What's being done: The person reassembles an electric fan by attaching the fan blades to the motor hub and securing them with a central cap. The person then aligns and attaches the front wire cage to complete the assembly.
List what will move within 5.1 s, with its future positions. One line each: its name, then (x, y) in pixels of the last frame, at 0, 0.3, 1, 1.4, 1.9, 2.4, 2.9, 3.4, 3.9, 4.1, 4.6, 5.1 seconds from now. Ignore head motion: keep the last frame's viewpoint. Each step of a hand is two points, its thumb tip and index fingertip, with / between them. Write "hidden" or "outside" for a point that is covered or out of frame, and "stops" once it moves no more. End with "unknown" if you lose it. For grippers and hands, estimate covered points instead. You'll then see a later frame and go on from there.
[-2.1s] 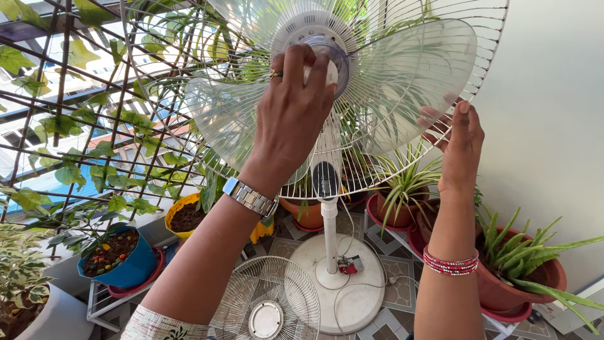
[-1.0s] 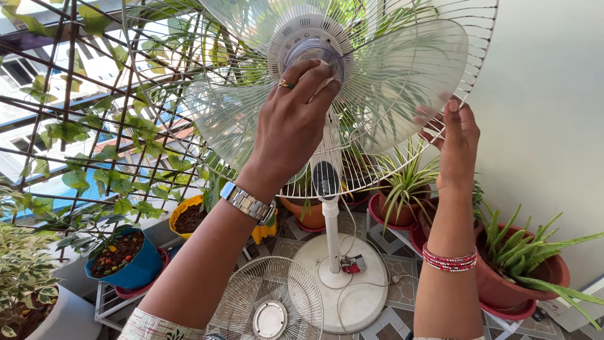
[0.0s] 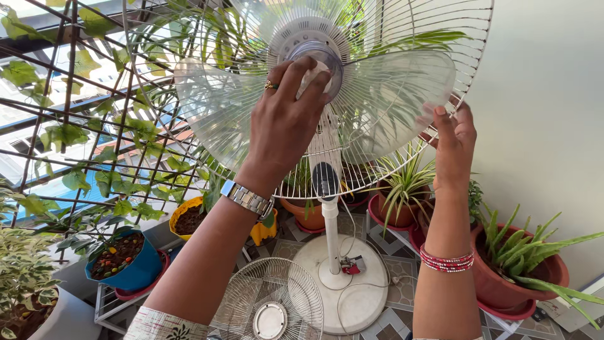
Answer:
white round blade cap: (313, 76) (313, 73) (320, 76) (312, 78) (313, 78) (315, 102) (287, 173) (288, 174) (294, 174) (294, 173) (305, 149) (331, 167)
translucent three-blade fan propeller: (314, 69) (314, 66) (311, 69) (304, 73) (300, 72) (289, 75) stops
left hand: (324, 100)/(326, 75) (314, 101)/(331, 81) (299, 110)/(314, 59) (273, 148)/(276, 112) (270, 191)/(270, 167) (286, 185)/(284, 158) (300, 189)/(285, 156) (303, 189)/(286, 156) (305, 193)/(284, 156) (307, 194)/(284, 156) (306, 190)/(291, 152) (318, 199)/(322, 183)
right hand: (437, 107)/(447, 91) (437, 105)/(468, 72) (323, 109)/(327, 75) (319, 99)/(313, 73) (306, 87)/(340, 95) (305, 108)/(314, 88) (285, 171)/(283, 150) (295, 179)/(291, 160) (293, 190)/(291, 163) (294, 190)/(292, 162) (309, 164)/(306, 139) (329, 181)/(335, 158)

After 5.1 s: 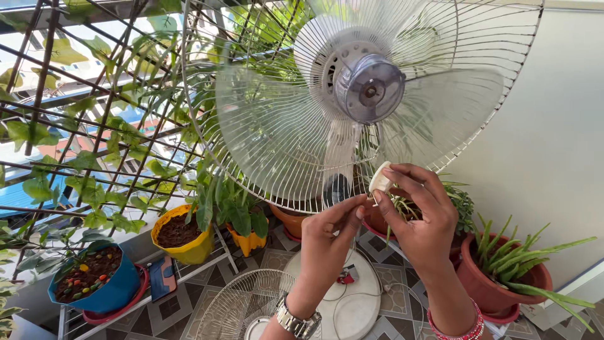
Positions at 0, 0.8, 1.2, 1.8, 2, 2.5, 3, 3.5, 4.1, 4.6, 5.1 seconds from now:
white round blade cap: (381, 178) (377, 178) (370, 151) (361, 147) (358, 147) (359, 149) (361, 150) (365, 148) hidden hidden hidden
left hand: (361, 210)/(362, 194) (370, 211)/(363, 182) (366, 204)/(351, 164) (353, 194)/(336, 155) (354, 196)/(339, 158) (352, 194)/(341, 158) (341, 157)/(342, 139) (351, 160)/(359, 136) (353, 164)/(362, 139) (355, 168)/(365, 142) (356, 169)/(368, 142)
right hand: (377, 192)/(387, 169) (372, 195)/(386, 165) (360, 161)/(383, 98) (352, 150)/(374, 83) (348, 152)/(371, 83) (349, 152)/(369, 82) (350, 155)/(365, 84) (353, 157)/(363, 87) (357, 155)/(363, 87) (362, 153)/(361, 85) (366, 153)/(360, 83)

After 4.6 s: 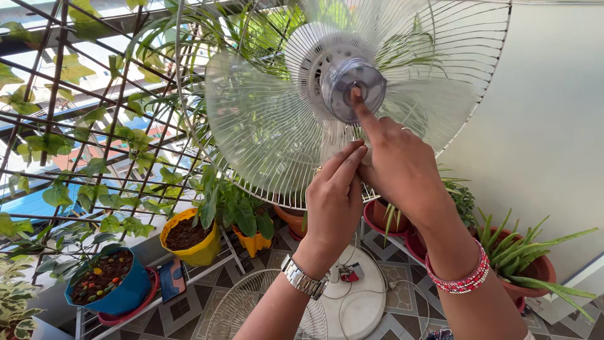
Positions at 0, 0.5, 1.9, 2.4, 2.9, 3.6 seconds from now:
left hand: (355, 172)/(363, 146) (355, 173)/(366, 147) (359, 166)/(370, 139) (356, 158)/(365, 130) stops

